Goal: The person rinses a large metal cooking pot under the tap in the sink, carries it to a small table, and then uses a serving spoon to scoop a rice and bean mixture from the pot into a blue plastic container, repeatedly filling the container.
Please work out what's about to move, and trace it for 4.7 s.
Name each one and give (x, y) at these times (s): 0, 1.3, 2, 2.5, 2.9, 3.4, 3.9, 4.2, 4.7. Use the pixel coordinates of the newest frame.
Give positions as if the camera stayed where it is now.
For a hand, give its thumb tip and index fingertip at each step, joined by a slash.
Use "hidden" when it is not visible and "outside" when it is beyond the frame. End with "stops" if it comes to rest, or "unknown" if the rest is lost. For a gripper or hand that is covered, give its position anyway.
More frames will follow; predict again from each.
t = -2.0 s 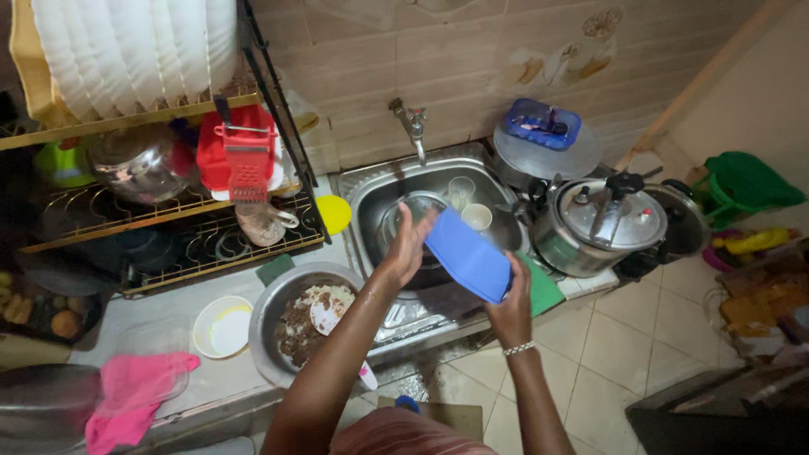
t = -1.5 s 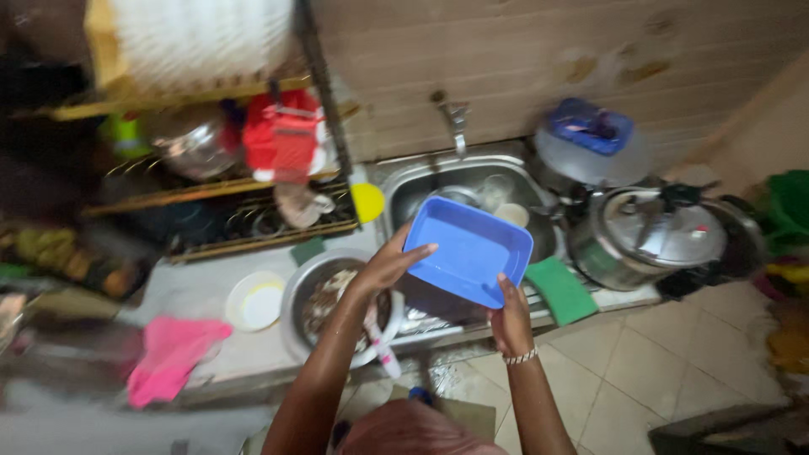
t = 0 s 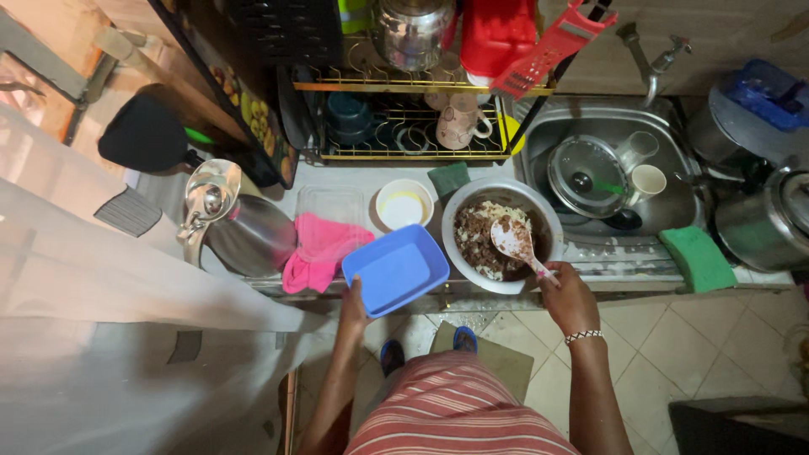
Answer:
pink and white serving spoon: (523, 253) (507, 259) (503, 253) (512, 263) (505, 259) (512, 251) (503, 262) (512, 262) (486, 271)
left hand: (355, 278)/(365, 280) (482, 306)/(437, 239) stops
right hand: (542, 278)/(548, 271) (536, 297)/(526, 273) (540, 289)/(521, 265) (544, 298)/(526, 274) (539, 296)/(521, 273) (546, 291)/(530, 265) (529, 293)/(521, 276) (536, 295)/(528, 275) (508, 294)/(499, 280)

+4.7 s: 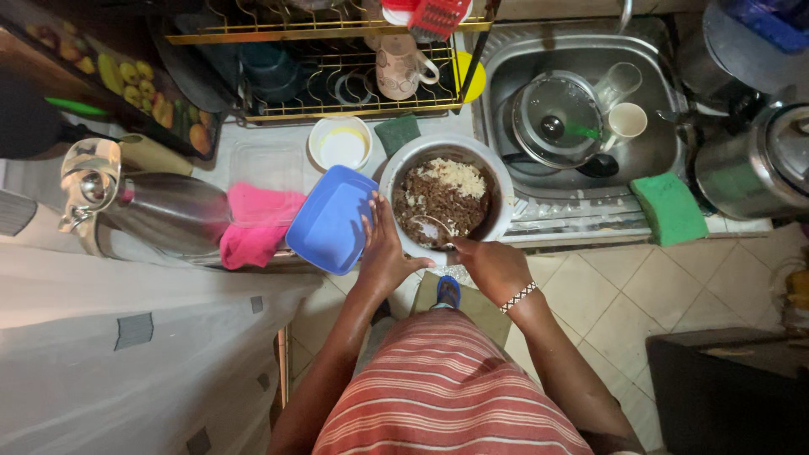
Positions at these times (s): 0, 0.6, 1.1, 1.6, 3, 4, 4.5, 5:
blue plastic container: (334, 219) (334, 219) (334, 219) (334, 219) (312, 235) stops
pink and white serving spoon: (442, 230) (456, 236) (455, 226) (369, 228) (359, 251) (446, 230) (438, 236) (417, 228)
left hand: (433, 267)/(377, 199) (433, 267)/(372, 199) (415, 249)/(349, 191) (253, 274)/(233, 224) (275, 289)/(248, 235) (400, 276)/(360, 202) stops
right hand: (462, 258)/(453, 241) (479, 250)/(470, 241) (483, 247)/(473, 234) (397, 261)/(390, 236) (390, 297)/(384, 266) (465, 269)/(461, 244) (456, 272)/(451, 252) (435, 260)/(430, 245)

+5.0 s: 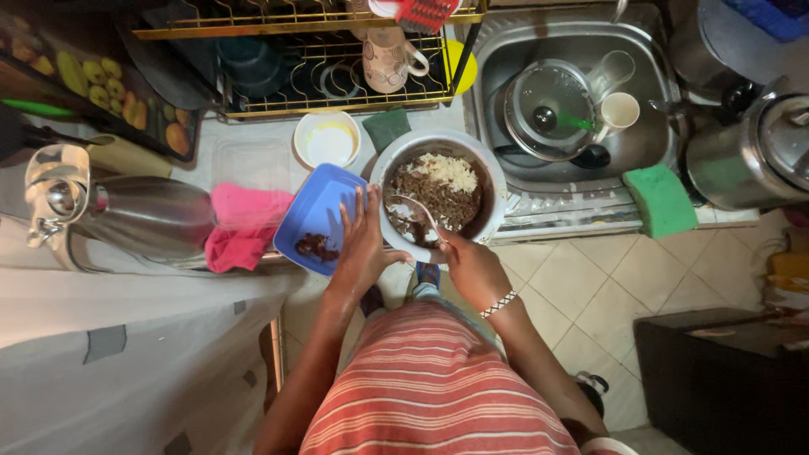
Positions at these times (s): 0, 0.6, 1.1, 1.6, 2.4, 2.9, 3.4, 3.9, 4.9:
pink and white serving spoon: (426, 215) (440, 227) (444, 223) (440, 220) (459, 218) (424, 224) (452, 227) (425, 213) (441, 228)
left hand: (410, 261)/(369, 187) (413, 260)/(373, 186) (410, 260)/(370, 188) (410, 263)/(370, 187) (408, 259)/(366, 183) (406, 261)/(362, 185) (405, 261)/(361, 184) (406, 260)/(363, 185) (399, 259)/(351, 185)
right hand: (445, 247)/(439, 232) (465, 253)/(455, 236) (476, 259)/(463, 235) (469, 254)/(456, 234) (480, 259)/(472, 234) (448, 255)/(436, 238) (479, 249)/(469, 234) (452, 259)/(436, 232) (482, 253)/(461, 233)

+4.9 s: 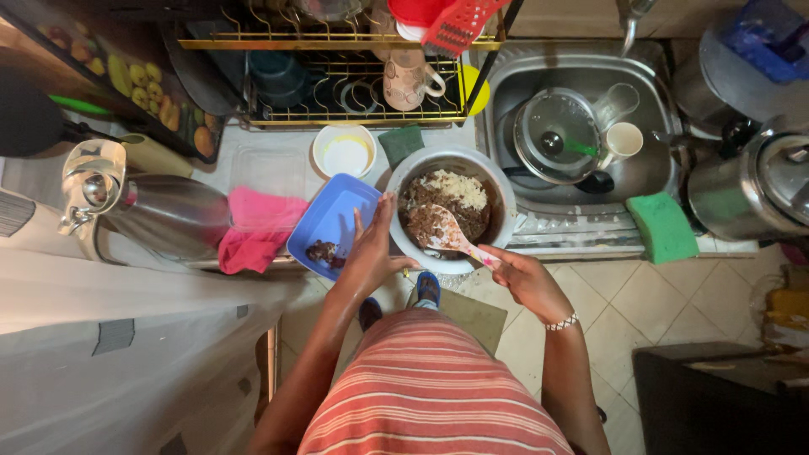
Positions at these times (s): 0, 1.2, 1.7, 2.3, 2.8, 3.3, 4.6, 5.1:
blue plastic container: (336, 226) (342, 208) (339, 209) (333, 221) stops
pink and white serving spoon: (460, 241) (368, 221) (372, 227) (431, 230) (473, 214) (452, 217) (449, 239) (439, 213)
left hand: (418, 268)/(380, 193) (306, 254)/(281, 208) (305, 252)/(285, 206) (352, 246)/(330, 197) (417, 258)/(389, 187) (421, 270)/(387, 189) (422, 277)/(384, 188) (422, 278)/(387, 191)
right hand: (499, 269)/(479, 248) (415, 271)/(388, 239) (421, 278)/(394, 246) (456, 275)/(452, 247) (487, 260)/(485, 234) (462, 252)/(458, 228) (463, 267)/(456, 245) (451, 237)/(445, 219)

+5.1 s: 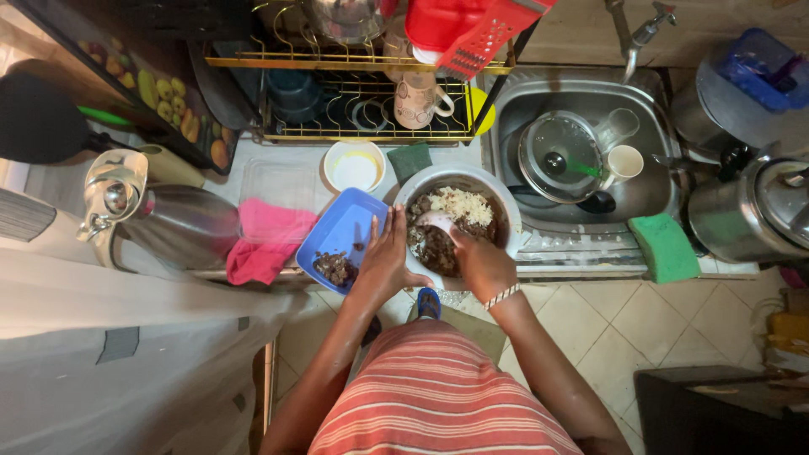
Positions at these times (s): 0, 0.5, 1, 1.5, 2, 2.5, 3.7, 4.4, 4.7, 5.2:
pink and white serving spoon: (446, 226) (458, 244) (462, 236) (462, 226) (472, 223) (484, 241) (455, 256) (463, 247) (452, 243) (380, 254)
left hand: (431, 290)/(395, 206) (433, 290)/(394, 207) (435, 288)/(396, 204) (434, 288)/(395, 206) (434, 287)/(397, 204) (434, 288)/(396, 204) (434, 286)/(396, 203) (436, 281)/(394, 203) (361, 262)/(339, 204) (300, 295)/(276, 240)
right hand: (458, 249)/(452, 232) (474, 270)/(470, 251) (480, 264)/(474, 246) (477, 258)/(473, 243) (482, 256)/(482, 238) (505, 268)/(500, 254) (475, 282)/(462, 260) (491, 265)/(474, 252) (486, 261)/(469, 249) (405, 283)/(396, 258)

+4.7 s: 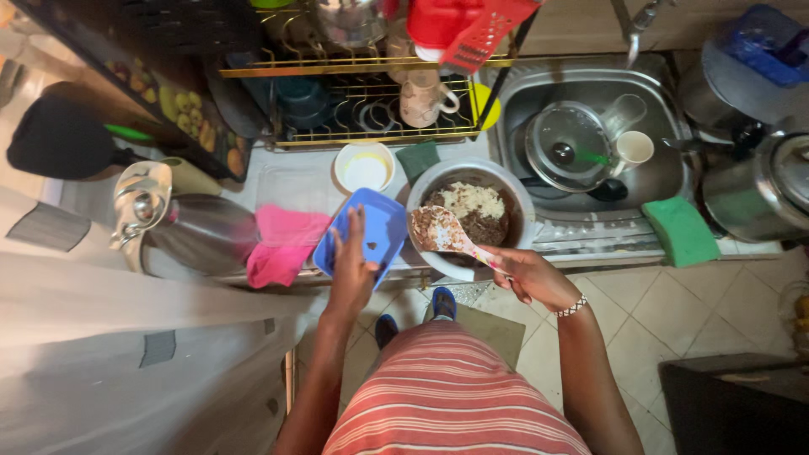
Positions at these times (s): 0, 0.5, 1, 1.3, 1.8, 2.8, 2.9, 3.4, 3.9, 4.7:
pink and white serving spoon: (461, 243) (391, 256) (376, 249) (376, 239) (372, 251) (492, 220) (492, 221) (465, 213) (486, 214) (472, 228)
left hand: (372, 263)/(350, 209) (315, 298)/(291, 246) (321, 298)/(293, 247) (321, 298)/(294, 247) (328, 297)/(295, 246) (411, 278)/(362, 216) (421, 280)/(378, 215) (440, 279)/(400, 215) stops
right hand: (495, 258)/(478, 248) (416, 284)/(407, 260) (410, 293)/(390, 261) (409, 285)/(390, 252) (414, 283)/(389, 258) (504, 272)/(506, 238) (505, 276)/(506, 241) (484, 261)/(474, 230) (504, 262)/(494, 230) (496, 266)/(482, 237)

